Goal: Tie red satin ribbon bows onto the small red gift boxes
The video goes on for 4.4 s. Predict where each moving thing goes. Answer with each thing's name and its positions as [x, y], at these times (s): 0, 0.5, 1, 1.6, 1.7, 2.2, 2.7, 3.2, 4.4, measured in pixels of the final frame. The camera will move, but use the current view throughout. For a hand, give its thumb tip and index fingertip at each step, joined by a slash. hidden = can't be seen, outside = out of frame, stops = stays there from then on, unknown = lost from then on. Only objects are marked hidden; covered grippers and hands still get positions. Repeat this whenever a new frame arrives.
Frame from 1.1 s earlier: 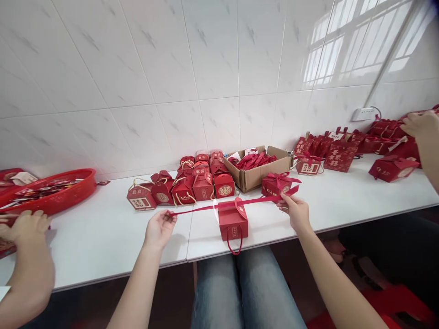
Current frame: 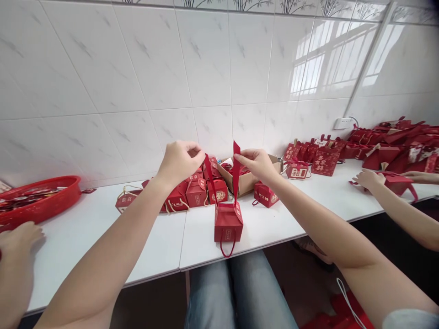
red satin ribbon: [236, 180] [231, 186] [230, 183] [223, 172] [223, 172] [221, 172] [226, 179] [223, 180] [228, 179]
left hand: [203, 153]/[203, 160] [196, 155]/[195, 160] [212, 151]/[211, 155] [226, 152]/[224, 156] [225, 152]/[224, 157] [224, 155]/[223, 153] [222, 164]/[221, 155] [214, 159]/[219, 170] [226, 168]/[229, 169]
right hand: [234, 155]/[233, 159] [231, 163]/[228, 167] [229, 163]/[227, 166] [223, 160]/[221, 163] [224, 159]/[221, 162] [219, 165]/[216, 166] [223, 160]/[219, 164] [227, 172]/[229, 177] [235, 179]/[227, 183]

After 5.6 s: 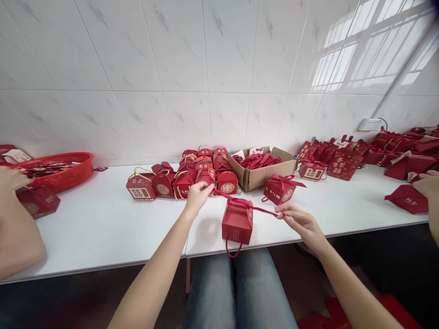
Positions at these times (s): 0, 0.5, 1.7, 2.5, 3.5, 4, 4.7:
small red gift box with cord handle: [237, 222] [242, 223] [245, 225] [243, 223] [248, 223] [247, 225] [244, 232]
red satin ribbon: [239, 203] [242, 214] [244, 213] [244, 215] [250, 209] [251, 214] [241, 214]
left hand: [214, 186]/[213, 193] [203, 207]/[204, 209] [239, 215]/[241, 208] [234, 206]/[231, 215] [244, 204]/[243, 201] [249, 202]/[249, 204] [233, 208]/[225, 213]
right hand: [286, 218]/[279, 221] [303, 244]/[298, 244] [248, 222]/[241, 204] [253, 215]/[262, 227] [258, 213]/[254, 210] [250, 209]/[245, 204] [244, 211]/[243, 213]

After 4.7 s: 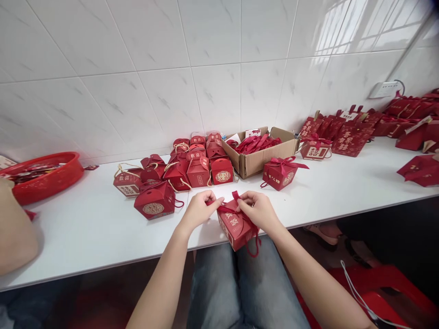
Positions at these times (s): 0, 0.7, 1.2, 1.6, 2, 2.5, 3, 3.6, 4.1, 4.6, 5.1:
small red gift box with cord handle: [237, 225] [232, 222] [232, 226] [232, 226] [231, 225] [231, 224] [229, 223] [228, 223] [230, 222] [229, 222] [228, 218]
left hand: [224, 200]/[216, 207] [228, 181]/[227, 183] [228, 204]/[228, 204] [228, 207]/[228, 208] [227, 204]/[227, 205] [227, 199]/[227, 196] [225, 207]/[227, 206] [226, 207]/[230, 203] [224, 205]/[229, 201] [225, 205]/[228, 199] [221, 201]/[229, 193]
right hand: [237, 203]/[236, 204] [230, 202]/[233, 211] [229, 203]/[237, 201] [230, 211]/[229, 205] [235, 205]/[230, 203] [230, 205]/[228, 210] [233, 209]/[227, 208] [237, 211]/[228, 204] [234, 216]/[229, 205] [235, 215]/[229, 206] [244, 199]/[242, 196]

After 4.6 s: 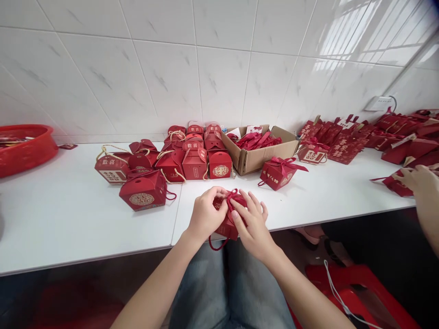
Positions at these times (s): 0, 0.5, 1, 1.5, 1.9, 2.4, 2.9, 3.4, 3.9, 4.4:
red satin ribbon: [233, 199] [234, 205] [233, 204] [228, 200] [229, 201] [226, 204] stops
left hand: [224, 201]/[228, 195] [220, 196]/[230, 189] [223, 195]/[232, 186] [219, 195]/[224, 188] [225, 199]/[221, 201] [227, 197]/[225, 195] [229, 201]/[227, 194] [230, 205]/[225, 200] [230, 208]/[225, 201] [229, 208]/[218, 207]
right hand: [235, 213]/[228, 203] [246, 196]/[243, 193] [234, 195]/[226, 190] [244, 201]/[228, 195] [240, 198]/[229, 197] [243, 205]/[224, 207] [240, 200]/[233, 199] [238, 199]/[236, 195] [233, 202]/[231, 200] [229, 203]/[228, 208]

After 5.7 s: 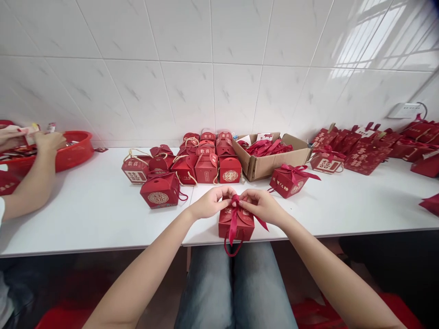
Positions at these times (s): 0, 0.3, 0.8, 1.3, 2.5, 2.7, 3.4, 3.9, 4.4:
red satin ribbon: [235, 204] [235, 206] [241, 206] [245, 201] [245, 205] [244, 205] [233, 211] [231, 211] [239, 210]
left hand: [234, 202]/[235, 201] [228, 202]/[230, 188] [230, 195]/[231, 192] [243, 201]/[242, 199] [244, 202]/[244, 204] [242, 203]/[242, 204] [237, 197]/[230, 190] [237, 196]/[227, 190] [238, 207]/[242, 206]
right hand: [239, 203]/[239, 207] [239, 202]/[241, 204] [247, 197]/[245, 197] [247, 193]/[245, 192] [249, 210]/[253, 200] [249, 212]/[253, 201] [253, 213]/[233, 212] [256, 216]/[236, 224] [248, 213]/[246, 205]

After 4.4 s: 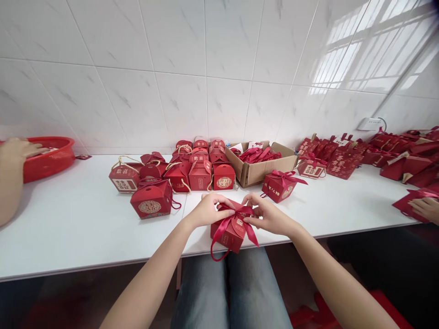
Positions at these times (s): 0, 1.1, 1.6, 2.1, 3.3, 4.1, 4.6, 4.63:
small red gift box with cord handle: [228, 228] [234, 228] [232, 220] [297, 183] [323, 183] stops
red satin ribbon: [237, 215] [240, 212] [237, 208] [304, 174] [325, 175] stops
red gift box with tied bow: [279, 186] [279, 186] [279, 186] [313, 172] [341, 179] stops
red gift box with gold emblem: [152, 199] [152, 199] [152, 199] [152, 199] [152, 199] [156, 196] [166, 192] [174, 193]
left hand: [235, 212]/[238, 212] [241, 214]/[238, 210] [201, 221]/[199, 214] [197, 220]/[199, 215] [200, 224]/[201, 218] [174, 204]/[129, 198] [180, 207]/[140, 194] [186, 209]/[149, 190]
right hand: [245, 218]/[242, 210] [261, 206]/[257, 192] [231, 247]/[250, 205] [287, 195]/[303, 187] [293, 215]/[301, 209] stops

